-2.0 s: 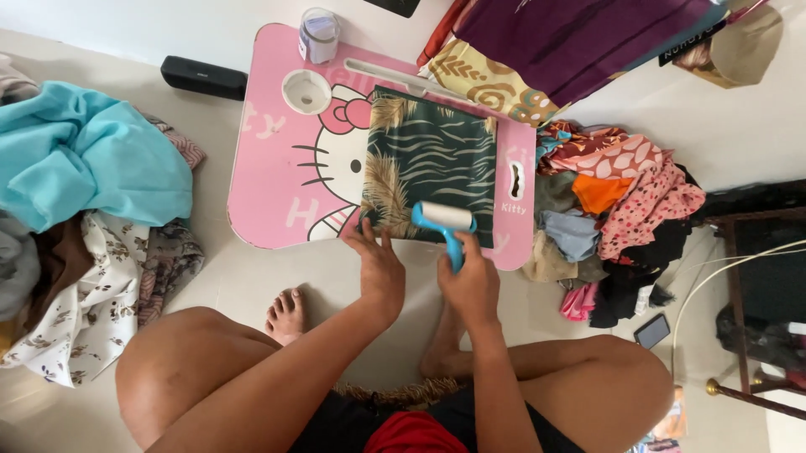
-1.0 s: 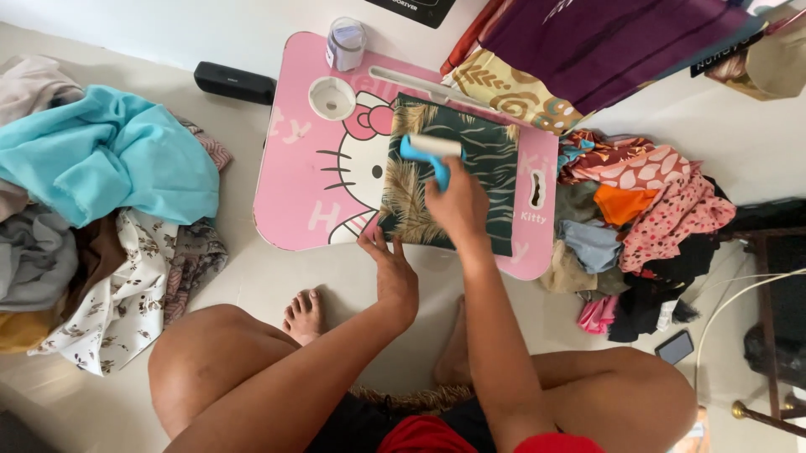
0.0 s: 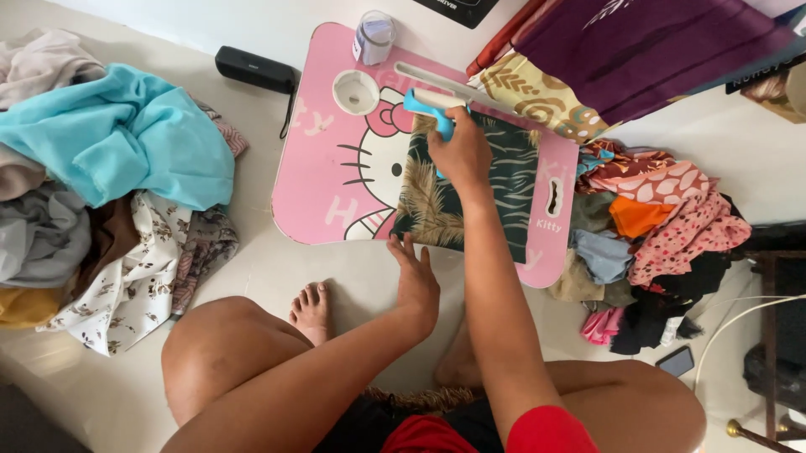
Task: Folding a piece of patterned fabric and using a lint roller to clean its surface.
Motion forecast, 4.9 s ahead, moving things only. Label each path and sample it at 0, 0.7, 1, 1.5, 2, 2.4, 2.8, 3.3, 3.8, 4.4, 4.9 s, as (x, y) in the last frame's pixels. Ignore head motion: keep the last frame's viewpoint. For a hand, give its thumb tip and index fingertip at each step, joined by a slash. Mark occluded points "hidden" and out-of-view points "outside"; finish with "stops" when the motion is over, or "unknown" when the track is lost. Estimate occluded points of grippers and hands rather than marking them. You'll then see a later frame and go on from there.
blue lint roller: (436, 108) (466, 232) (451, 222) (534, 251) (513, 252) (520, 173) (524, 169) (514, 228) (522, 135) (477, 194) (474, 178)
left hand: (414, 288)/(421, 263) (394, 288)/(398, 256) (394, 271)/(400, 244) (422, 260)/(424, 236) (469, 292)/(480, 270) (464, 295)/(481, 276) (463, 298)/(482, 277) (462, 300)/(479, 279) (459, 296)/(488, 268) (445, 277)/(448, 251) (437, 273)/(440, 246)
right hand: (434, 136)/(444, 116) (492, 262)/(486, 231) (484, 239)/(471, 219) (558, 276)/(556, 252) (515, 281)/(521, 259) (523, 200)/(529, 182) (531, 195)/(536, 178) (517, 254)/(522, 235) (526, 158)/(532, 141) (479, 222)/(486, 202) (476, 207)/(485, 189)

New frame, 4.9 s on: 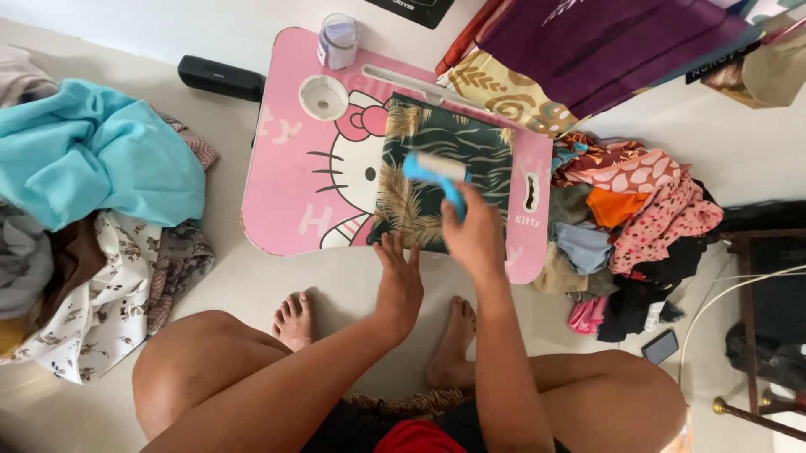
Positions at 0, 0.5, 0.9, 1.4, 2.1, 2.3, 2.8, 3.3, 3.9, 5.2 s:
blue lint roller: (440, 176) (408, 141) (401, 162) (403, 208) (410, 153) (410, 221) (439, 217) (444, 147) (424, 144) (478, 207)
left hand: (411, 274)/(413, 247) (408, 277)/(411, 249) (424, 300)/(428, 275) (414, 311)/(424, 289) (413, 312)/(432, 285) (408, 318)/(421, 295) (398, 276)/(405, 248) (403, 276)/(410, 249) (412, 276)/(414, 261) (445, 292)/(459, 270)
right hand: (443, 206)/(452, 187) (412, 170)/(417, 152) (401, 190)/(414, 168) (399, 235)/(411, 212) (408, 181)/(424, 160) (410, 253)/(420, 225) (435, 251)/(445, 226) (441, 176)/(453, 159) (423, 173)/(430, 154) (479, 233)/(487, 215)

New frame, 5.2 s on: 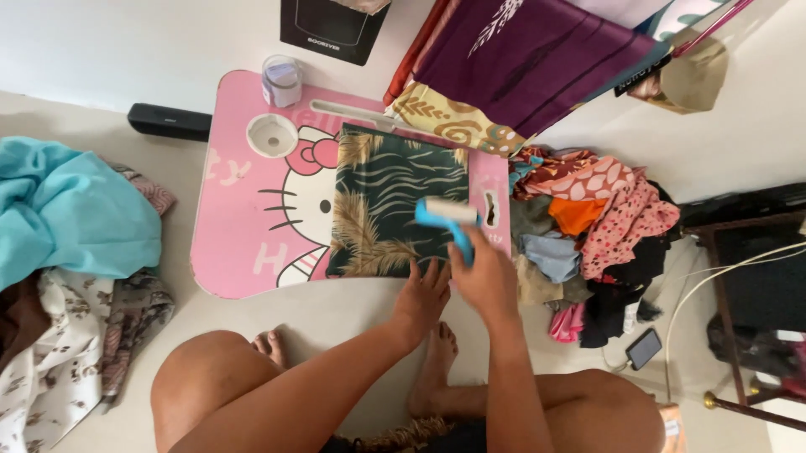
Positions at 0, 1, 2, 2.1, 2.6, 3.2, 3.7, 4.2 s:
blue lint roller: (448, 220) (470, 157) (713, 98) (710, 98) (715, 92) (693, 117) stops
dark green leaf-patterned fabric: (399, 204) (399, 204) (399, 204) (399, 204) (399, 204) (399, 204) (416, 219) (452, 220)
left hand: (430, 308)/(442, 284) (445, 311)/(458, 284) (440, 274)/(442, 264) (444, 273)/(445, 264) (445, 282)/(458, 244) (441, 282)/(458, 261) (449, 299)/(467, 275) (448, 262)/(459, 239)
right hand: (452, 246)/(460, 226) (473, 184)/(482, 164) (691, 138)/(725, 112) (687, 137)/(722, 111) (684, 133)/(721, 107) (593, 195)/(610, 164) (457, 283)/(442, 240) (491, 240)/(490, 227)

